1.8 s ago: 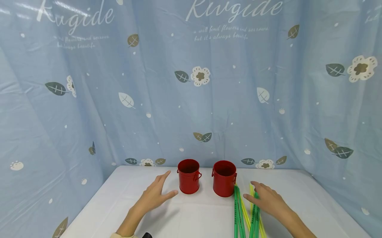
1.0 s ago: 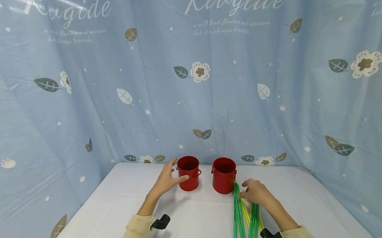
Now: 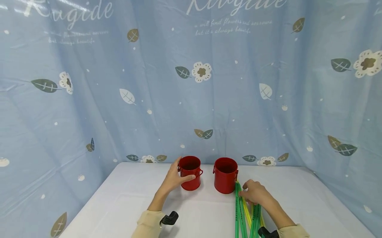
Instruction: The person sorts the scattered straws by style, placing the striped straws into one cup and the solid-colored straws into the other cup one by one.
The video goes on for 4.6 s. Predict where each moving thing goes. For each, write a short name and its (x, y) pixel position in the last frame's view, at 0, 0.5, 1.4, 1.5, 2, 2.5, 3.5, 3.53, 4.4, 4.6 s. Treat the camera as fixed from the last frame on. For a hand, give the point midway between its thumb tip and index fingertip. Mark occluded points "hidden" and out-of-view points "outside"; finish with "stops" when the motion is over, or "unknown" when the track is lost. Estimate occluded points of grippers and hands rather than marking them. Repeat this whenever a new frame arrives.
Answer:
yellow straw: (247, 210) (246, 210) (247, 209) (248, 207) (250, 200) (253, 199) (252, 187) (252, 187) (241, 181) (240, 180)
right hand: (242, 195) (244, 198) (245, 197) (245, 196) (247, 188) (251, 185) (250, 172) (250, 172) (238, 168) (238, 167)

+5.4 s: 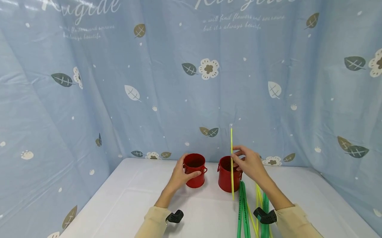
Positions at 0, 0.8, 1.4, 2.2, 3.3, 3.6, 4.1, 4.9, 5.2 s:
yellow straw: (232, 163) (215, 143) (207, 135) (201, 146) (196, 147) stops
right hand: (231, 153) (214, 137) (207, 128) (200, 144) (199, 153) (205, 158) (221, 166) (240, 169) (243, 175)

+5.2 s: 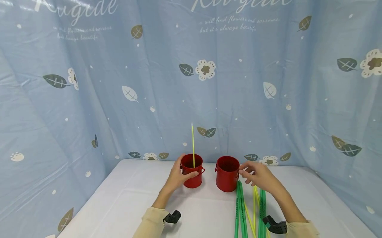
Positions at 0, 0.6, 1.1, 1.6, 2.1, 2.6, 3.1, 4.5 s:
yellow straw: (248, 216) (248, 216) (248, 216) (249, 216) (251, 214) (250, 210) (250, 209) (254, 204)
right hand: (240, 173) (242, 188) (246, 201) (247, 203) (247, 201) (247, 200) (247, 198) (253, 187)

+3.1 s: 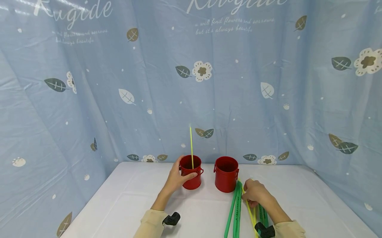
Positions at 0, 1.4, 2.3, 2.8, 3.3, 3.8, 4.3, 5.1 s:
yellow straw: (249, 208) (253, 203) (254, 188) (249, 180) (238, 174) (227, 167) (215, 150) (202, 138)
right hand: (245, 197) (252, 186) (252, 170) (248, 164) (237, 161) (226, 156) (215, 141) (202, 130)

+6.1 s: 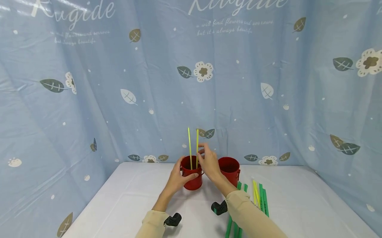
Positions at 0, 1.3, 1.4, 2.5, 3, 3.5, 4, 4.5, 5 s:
right hand: (196, 151) (214, 168) (217, 169) (246, 176) (251, 183) (253, 191) (253, 191) (254, 191) (255, 187)

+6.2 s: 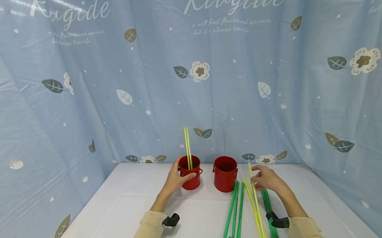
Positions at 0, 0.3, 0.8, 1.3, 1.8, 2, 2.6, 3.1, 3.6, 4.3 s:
yellow straw: (255, 197) (254, 193) (252, 188) (246, 185) (231, 173) (224, 168) (208, 154) (203, 141) (198, 136) (197, 142)
right hand: (252, 176) (251, 173) (248, 168) (242, 162) (229, 152) (222, 149) (207, 138) (202, 127) (200, 120) (196, 132)

